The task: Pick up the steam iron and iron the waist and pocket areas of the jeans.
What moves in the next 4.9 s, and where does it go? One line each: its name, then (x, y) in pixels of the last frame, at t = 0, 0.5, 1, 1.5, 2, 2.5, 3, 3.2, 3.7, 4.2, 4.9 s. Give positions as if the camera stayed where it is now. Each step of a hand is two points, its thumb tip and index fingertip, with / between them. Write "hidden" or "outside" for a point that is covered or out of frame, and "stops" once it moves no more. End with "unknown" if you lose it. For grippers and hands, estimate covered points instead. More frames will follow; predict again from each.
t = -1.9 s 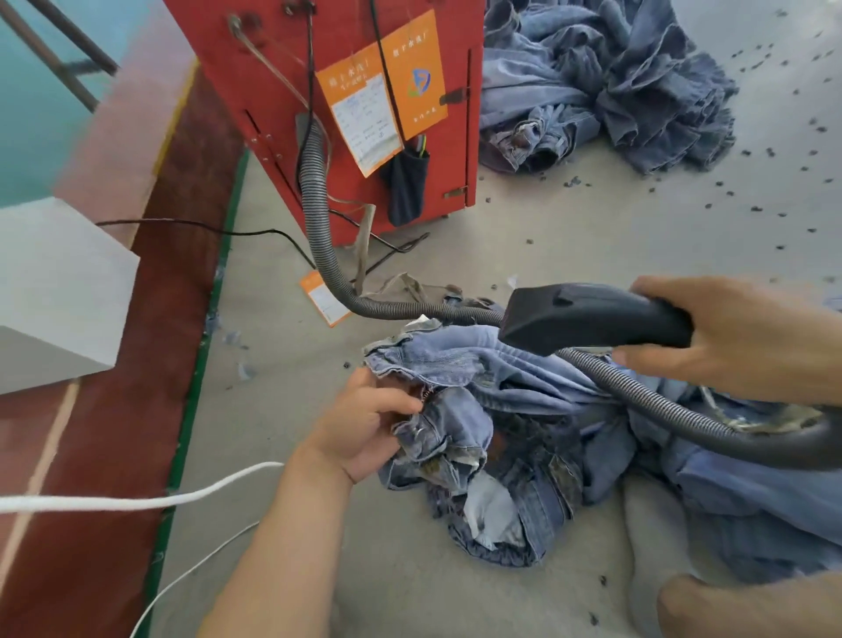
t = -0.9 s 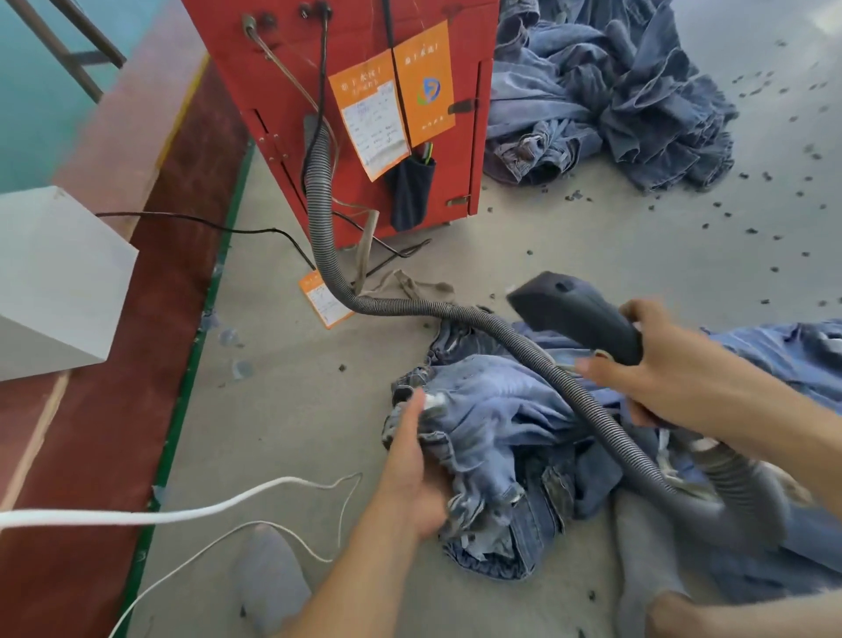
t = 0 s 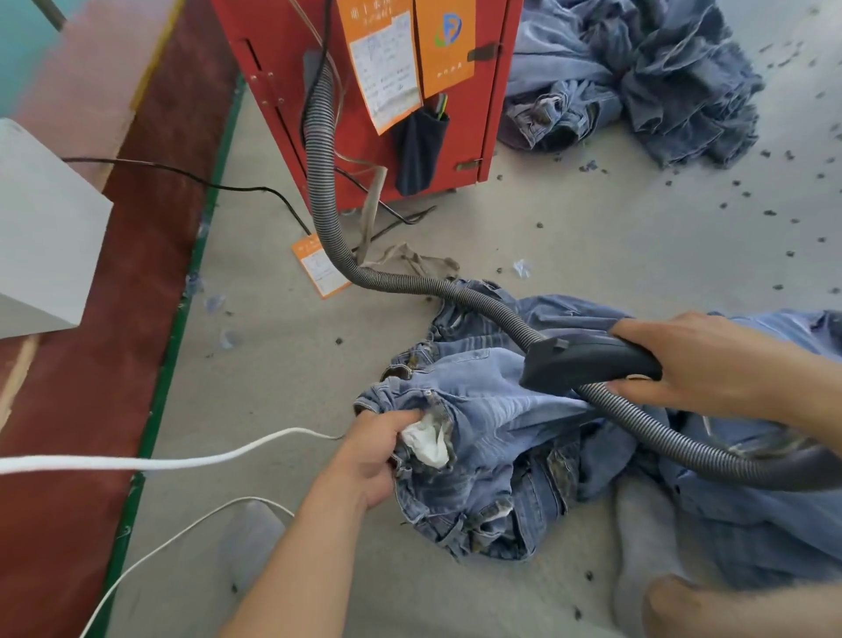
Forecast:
black handheld steam iron with hose: (589, 362) (596, 349) (628, 329) (611, 353) (588, 355) (579, 338) (619, 265) (600, 265) (643, 211) (726, 188) (719, 191)
blue jeans with white pocket linings: (480, 428) (499, 436) (504, 398) (504, 398) (505, 406) (500, 402) (492, 391) (526, 381) (541, 355) (561, 366) (550, 368)
left hand: (433, 422)/(444, 421) (459, 469)/(462, 464) (510, 413)/(504, 408) (502, 414)/(508, 413) (514, 424)/(522, 418) (495, 421)/(501, 407) (368, 327)/(438, 325) (473, 297)/(546, 284) (435, 354)/(413, 340) (416, 323)/(438, 340) (483, 328)/(455, 360)
right hand: (604, 383)/(621, 364) (612, 379)/(623, 356) (661, 359)/(661, 336) (637, 378)/(637, 350) (612, 384)/(618, 357) (598, 368)/(610, 340) (618, 330)/(629, 234) (562, 345)/(546, 312) (629, 260)/(630, 279) (700, 208)/(699, 232) (697, 210)/(701, 139)

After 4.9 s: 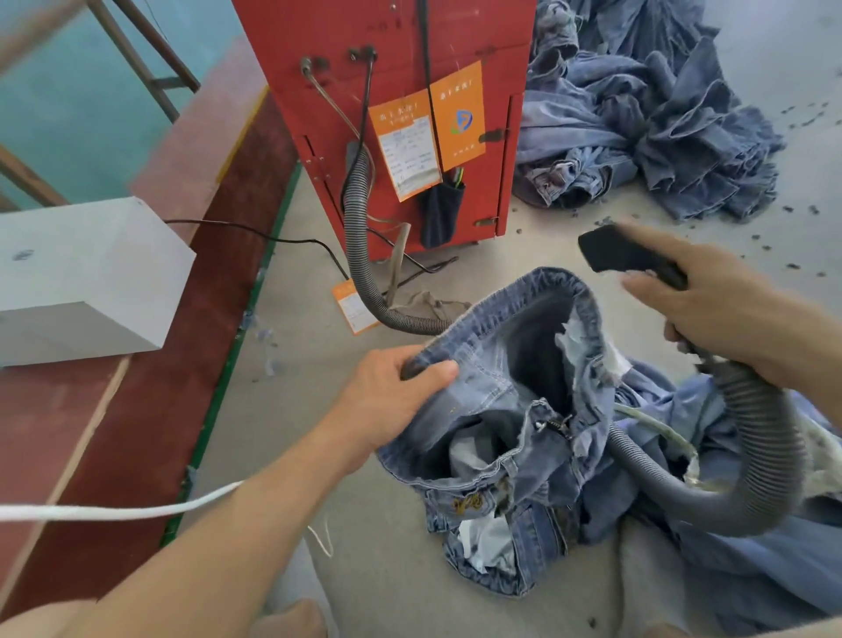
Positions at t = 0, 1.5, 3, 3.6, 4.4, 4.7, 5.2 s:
black handheld steam iron with hose: (635, 258) (573, 331) (640, 372) (622, 338) (733, 313) (684, 354) (650, 328)
blue jeans with white pocket linings: (513, 395) (515, 412) (519, 394) (551, 471) (535, 441) (538, 444) (543, 445)
left hand: (457, 360)/(438, 385) (464, 402)/(453, 340) (479, 450)/(475, 391) (587, 394)/(578, 380) (513, 337)/(532, 340) (514, 339)/(529, 341) (530, 347)/(542, 346)
right hand: (623, 271)/(616, 220) (572, 350)/(595, 380) (604, 392)/(606, 396) (651, 395)/(646, 393) (795, 371)/(764, 390) (704, 375)/(722, 404) (645, 355)/(665, 375)

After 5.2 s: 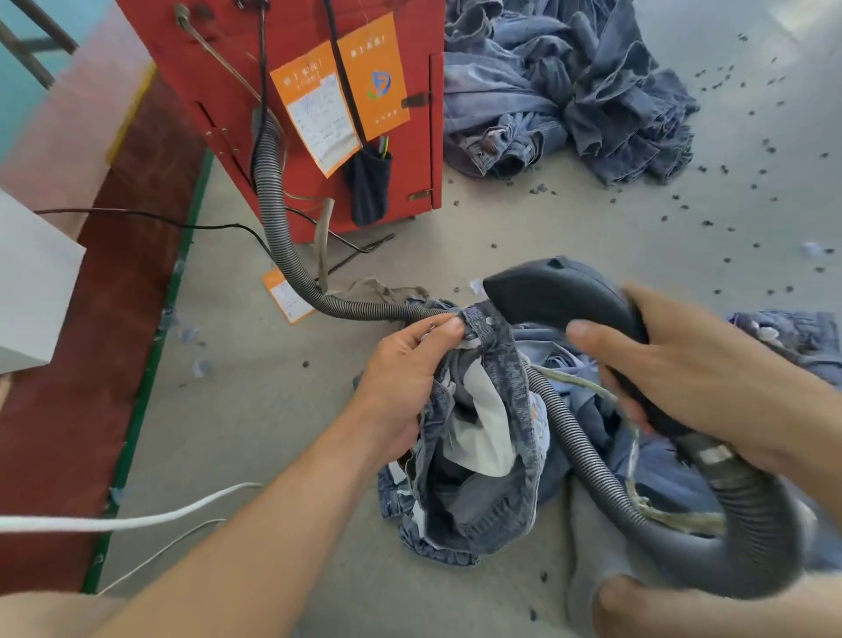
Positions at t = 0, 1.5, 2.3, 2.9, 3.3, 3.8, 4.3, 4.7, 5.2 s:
black handheld steam iron with hose: (572, 300) (591, 312) (605, 263) (644, 240) (636, 245) (634, 226) (561, 264) (595, 235) (617, 264)
blue jeans with white pocket linings: (480, 428) (489, 425) (529, 394) (503, 374) (502, 374) (497, 387) (510, 427) (486, 427) (451, 409)
left hand: (462, 328)/(474, 326) (425, 317)/(458, 327) (494, 456)/(441, 406) (378, 321)/(425, 334) (375, 312)/(416, 327) (412, 342)/(403, 317) (433, 344)/(449, 335) (394, 341)/(404, 333) (442, 431)/(385, 433)
right hand: (568, 329)/(589, 347) (555, 344)/(553, 344) (567, 273)/(587, 296) (607, 238)/(627, 266) (604, 257)/(619, 284) (614, 247)/(644, 167) (557, 291)/(557, 223) (588, 252)/(585, 225) (609, 289)/(613, 272)

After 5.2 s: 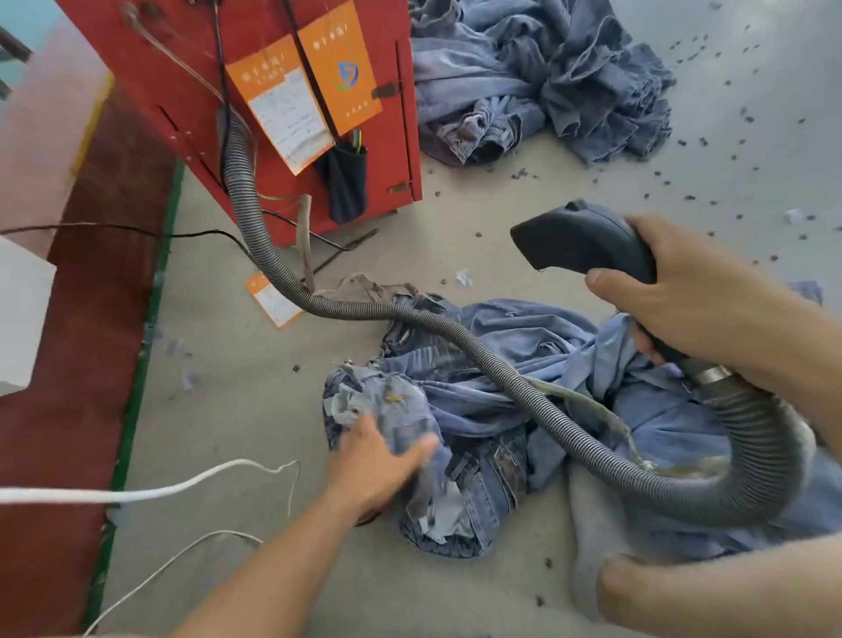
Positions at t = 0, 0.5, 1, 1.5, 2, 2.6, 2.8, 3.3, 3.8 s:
black handheld steam iron with hose: (592, 245) (554, 163) (534, 241) (518, 268) (497, 311) (483, 326) (495, 306) (492, 305) (486, 298)
blue jeans with white pocket linings: (441, 401) (407, 366) (436, 400) (404, 410) (405, 399) (404, 401) (397, 354) (409, 352) (407, 383)
left hand: (432, 425)/(377, 431) (348, 437)/(363, 423) (361, 393)/(353, 421) (291, 354)/(305, 354) (350, 408)/(327, 402) (351, 418)/(346, 437) (297, 295)/(330, 304) (373, 376)/(371, 369) (425, 341)/(412, 360)
right hand: (586, 271)/(589, 252) (566, 214)/(573, 120) (545, 283)/(539, 215) (526, 302)/(520, 244) (505, 345)/(498, 291) (490, 357)/(484, 308) (503, 337)/(502, 285) (498, 335)/(487, 262) (454, 364)/(473, 343)

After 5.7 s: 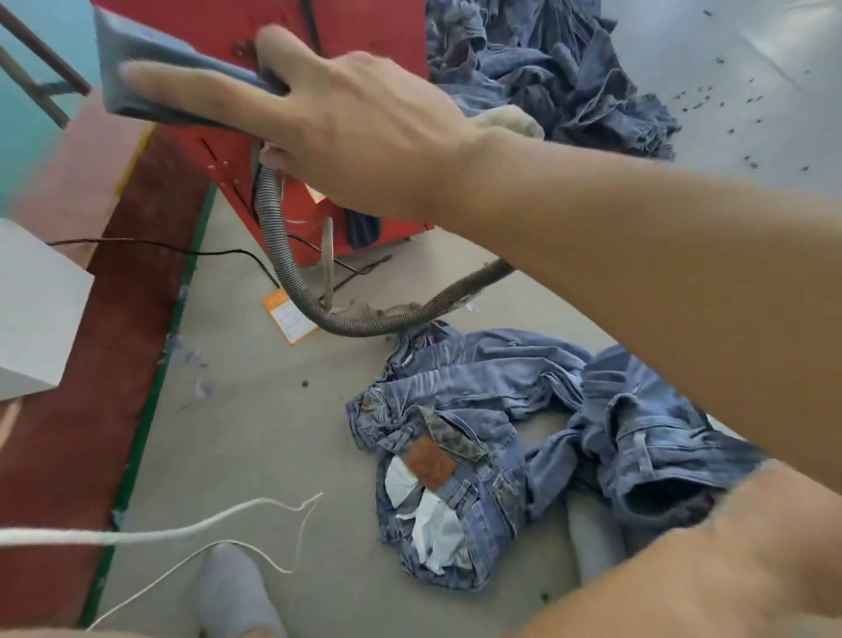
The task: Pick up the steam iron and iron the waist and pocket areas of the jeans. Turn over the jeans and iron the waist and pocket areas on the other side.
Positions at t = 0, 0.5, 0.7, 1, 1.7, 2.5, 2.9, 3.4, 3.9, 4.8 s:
black handheld steam iron with hose: hidden (354, 200) (356, 203) (434, 295) (492, 312) (463, 286) (482, 246) (449, 258) (414, 294) (502, 314)
blue jeans with brown leather patch: (458, 493) (458, 493) (458, 493) (458, 484) (440, 442) (421, 451) (416, 419) (426, 427) (422, 441) (415, 423)

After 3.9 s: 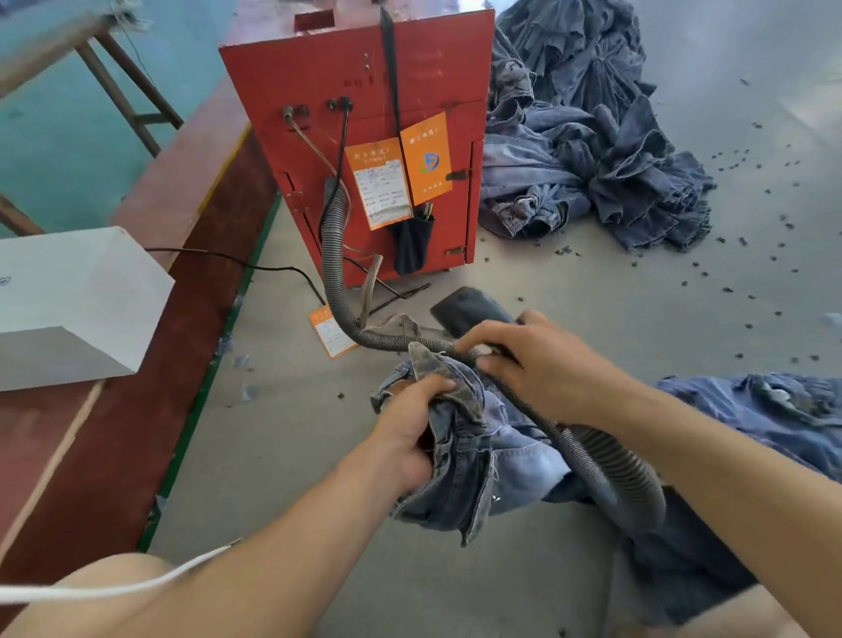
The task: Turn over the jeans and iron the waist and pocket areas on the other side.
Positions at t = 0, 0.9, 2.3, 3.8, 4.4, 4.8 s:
black handheld steam iron with hose: (474, 318) (550, 343) (535, 373) (547, 333) (482, 357) (479, 361)
blue jeans with brown leather patch: (474, 447) (490, 413) (458, 418) (459, 411) (464, 439) (475, 434)
left hand: (465, 379)/(481, 384) (404, 344)/(454, 366) (387, 351)/(439, 361) (413, 383)/(427, 380) (405, 370)/(443, 370) (393, 380)/(432, 384)
right hand: (471, 352)/(448, 341) (558, 366)/(564, 360) (544, 399)/(554, 394) (554, 358)/(565, 357) (488, 383)/(494, 367) (493, 390)/(499, 374)

